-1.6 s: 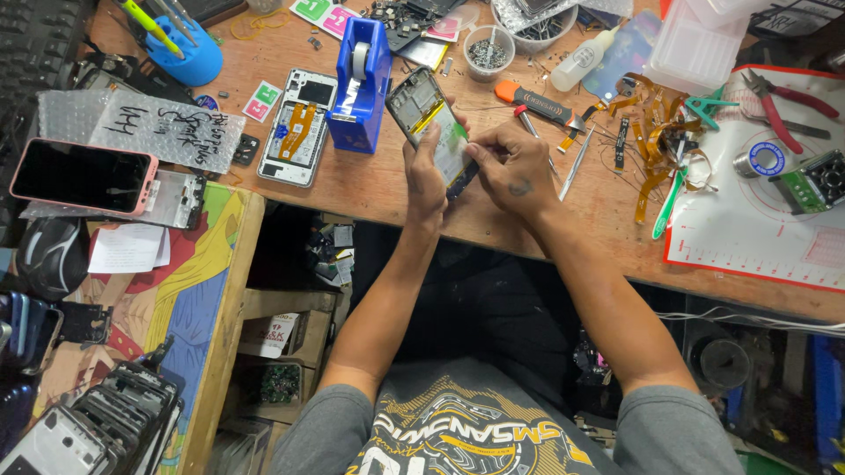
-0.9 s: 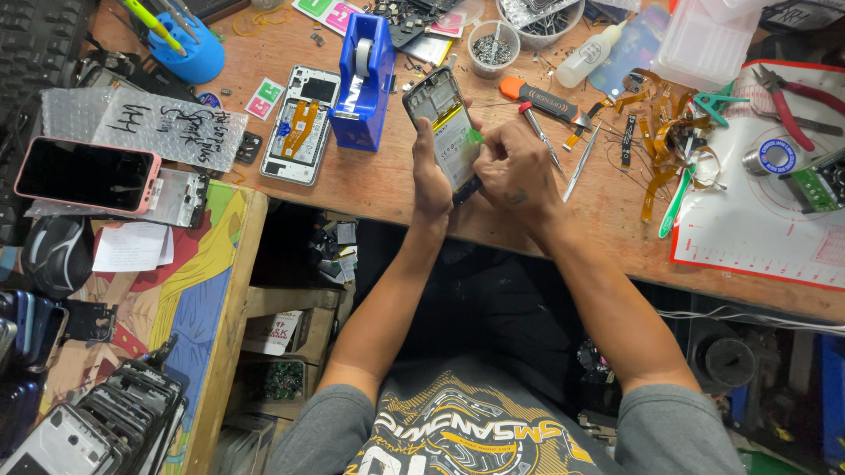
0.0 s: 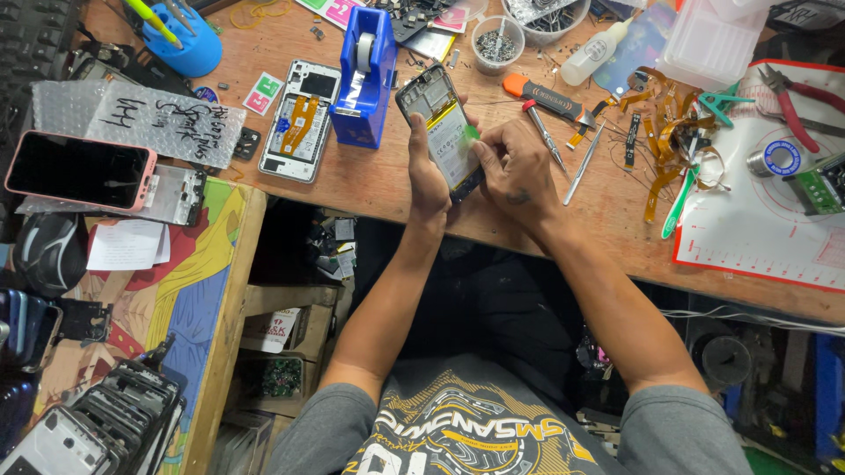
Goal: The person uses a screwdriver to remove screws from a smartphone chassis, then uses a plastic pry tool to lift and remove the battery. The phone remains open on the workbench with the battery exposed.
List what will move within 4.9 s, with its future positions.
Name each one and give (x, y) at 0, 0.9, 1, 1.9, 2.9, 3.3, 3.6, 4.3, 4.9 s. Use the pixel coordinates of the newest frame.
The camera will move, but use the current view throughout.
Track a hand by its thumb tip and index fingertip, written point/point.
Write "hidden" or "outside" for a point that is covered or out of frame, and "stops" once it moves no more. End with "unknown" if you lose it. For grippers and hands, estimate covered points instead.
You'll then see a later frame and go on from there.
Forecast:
open smartphone chassis with white battery: (444, 132) (451, 137) (454, 138) (459, 141) (442, 145) (445, 148) (462, 139) (451, 133) (446, 136)
left hand: (409, 117)/(458, 100) (415, 120)/(470, 105) (417, 120)/(469, 105) (454, 124)/(479, 101) (445, 131)/(452, 89) (446, 139)/(453, 92) (468, 137)/(464, 89) (425, 115)/(459, 67) (418, 94)/(472, 65)
right hand: (474, 145)/(484, 146) (472, 139)/(482, 121) (475, 135)/(482, 127) (492, 130)/(491, 137) (476, 159)/(485, 147) (482, 148)/(483, 139) (480, 143)/(488, 143) (501, 143)/(495, 142) (499, 148)/(496, 147)

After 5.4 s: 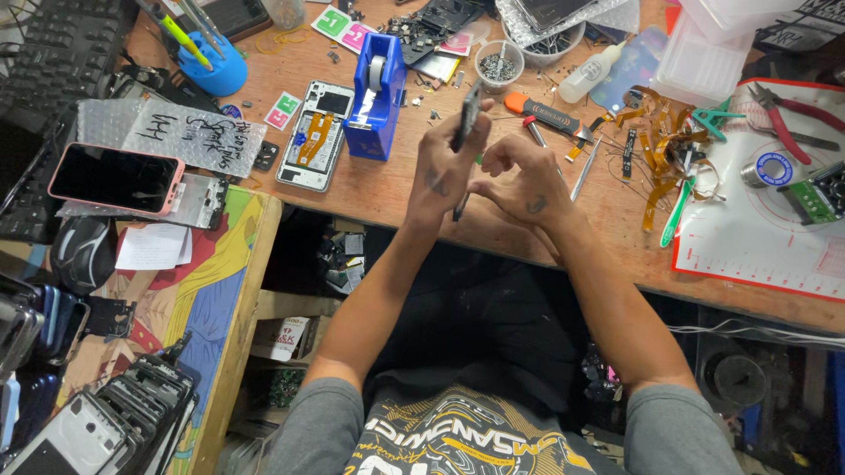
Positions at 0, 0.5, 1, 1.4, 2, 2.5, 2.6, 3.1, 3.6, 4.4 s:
open smartphone chassis with white battery: (467, 140) (479, 152) (467, 181) (465, 185) (470, 166) (470, 180) (472, 186) (473, 203) (478, 217) (479, 170)
left hand: (486, 116)/(487, 103) (511, 134)/(501, 143) (491, 149)/(506, 156) (474, 146)/(504, 157) (485, 138)/(491, 130) (474, 151)/(507, 156) (479, 154)/(510, 161) (479, 172)/(514, 188) (478, 176)/(523, 195) (493, 138)/(508, 129)
right hand: (473, 184)/(494, 166) (502, 169)/(502, 172) (480, 198)/(505, 207) (487, 193)/(504, 211) (478, 182)/(501, 191) (488, 205)/(505, 213) (487, 211)/(506, 222) (491, 232)/(506, 248) (503, 243)/(525, 264) (496, 183)/(507, 182)

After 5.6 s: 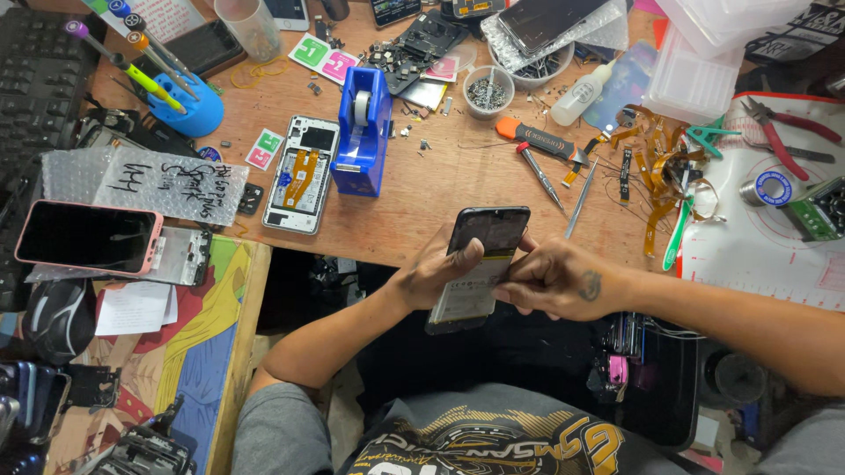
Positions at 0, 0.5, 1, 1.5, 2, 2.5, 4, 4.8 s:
open smartphone chassis with white battery: (478, 267) (481, 278) (436, 205) stops
orange and black pry tool: (536, 137) (536, 137) (536, 137) (549, 127) (550, 231) (536, 235) (548, 213) (542, 194)
left hand: (474, 247)/(525, 242) (474, 249)/(527, 249) (406, 181)/(452, 158) (400, 176)/(457, 153) (376, 176)/(450, 152) (376, 179)/(448, 153) (367, 172)/(459, 155) (375, 177)/(453, 157)
right hand: (503, 297)/(533, 315) (505, 305)/(524, 317) (586, 178)/(598, 176) (564, 140)/(565, 119) (513, 227)/(521, 210) (505, 232)/(510, 215) (535, 216)/(528, 204) (526, 199)/(517, 183)

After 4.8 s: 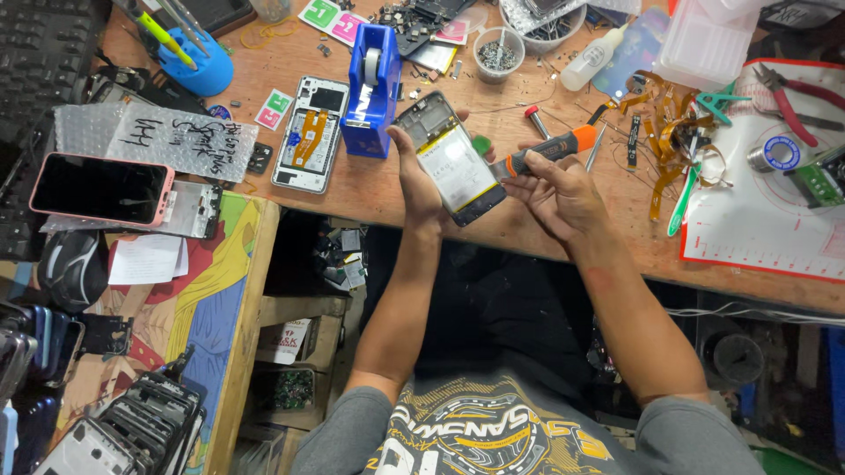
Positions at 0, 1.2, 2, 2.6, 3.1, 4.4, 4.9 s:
open smartphone chassis with white battery: (448, 158) (445, 157) (451, 159) (458, 165) (459, 165) (468, 174) (478, 167)
orange and black pry tool: (548, 152) (544, 148) (555, 148) (532, 163) (531, 165) (529, 163) (546, 155)
left hand: (384, 128)/(462, 113) (385, 136)/(450, 111) (390, 135)/(460, 111) (403, 134)/(471, 113) (412, 137)/(471, 114) (418, 137)/(494, 128) (447, 124)/(481, 145)
right hand: (532, 158)/(523, 143) (604, 52)/(609, 55) (564, 161)/(577, 151) (535, 172)/(533, 143) (531, 175)/(526, 144) (510, 169)/(514, 150) (540, 161)/(544, 129)

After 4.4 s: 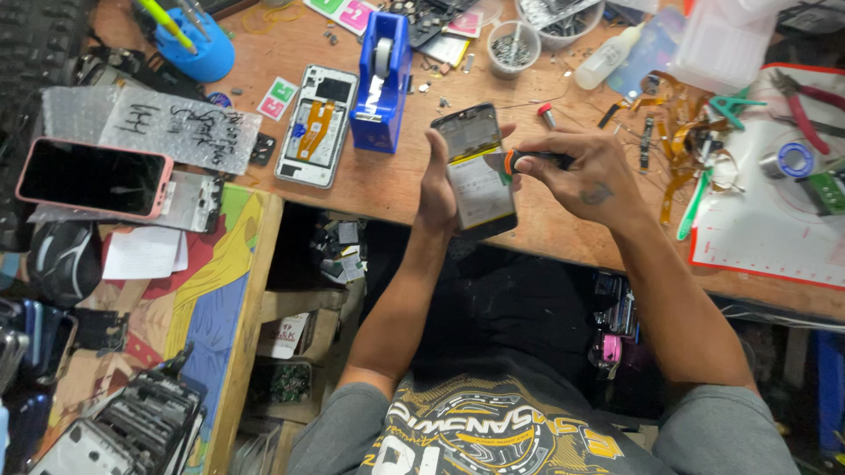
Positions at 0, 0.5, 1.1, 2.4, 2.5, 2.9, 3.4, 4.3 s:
open smartphone chassis with white battery: (475, 172) (484, 165) (477, 181) (483, 189) stops
orange and black pry tool: (539, 161) (556, 154) (556, 196) (536, 137) (531, 136) (526, 135) (520, 134) (512, 110)
left hand: (425, 133)/(502, 125) (455, 121)/(487, 142) (457, 147)/(445, 127) (473, 153)/(473, 149) (473, 156)/(472, 149) (475, 158)/(476, 148) (476, 155)/(471, 150) (469, 151)/(468, 149)
right hand: (519, 167)/(522, 148) (549, 160)/(553, 127) (564, 205)/(548, 164) (500, 163)/(503, 149) (494, 162)/(497, 147) (490, 162)/(491, 146) (488, 164)/(492, 149) (484, 152)/(507, 155)

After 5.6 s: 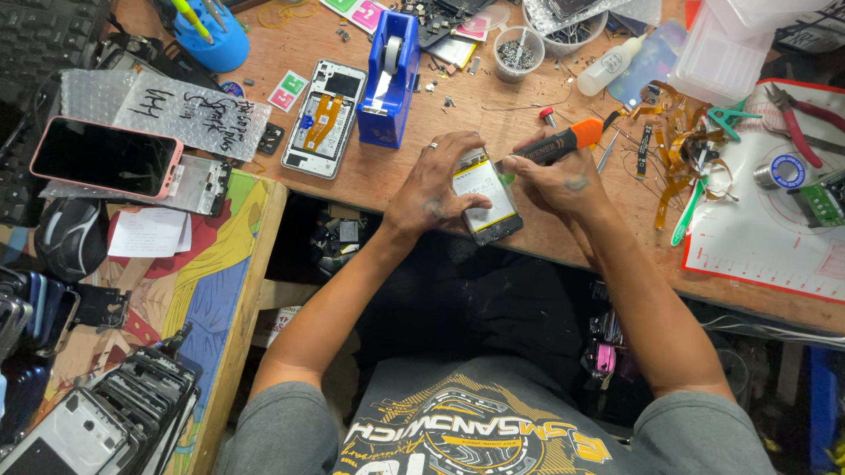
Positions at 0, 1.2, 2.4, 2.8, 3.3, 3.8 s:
orange and black pry tool: (554, 145) hidden (531, 163) (533, 159) (522, 166) (515, 166)
left hand: (491, 212)/(479, 141) (496, 214)/(478, 137) (495, 217)/(478, 142) (496, 206)/(478, 146) (493, 205)/(475, 156) (480, 157)/(475, 154)
right hand: (509, 165)/(521, 158) (534, 187)/(516, 179) (523, 182)/(516, 153) (523, 177)/(519, 151) (513, 179)/(513, 158) (519, 178)/(520, 168)

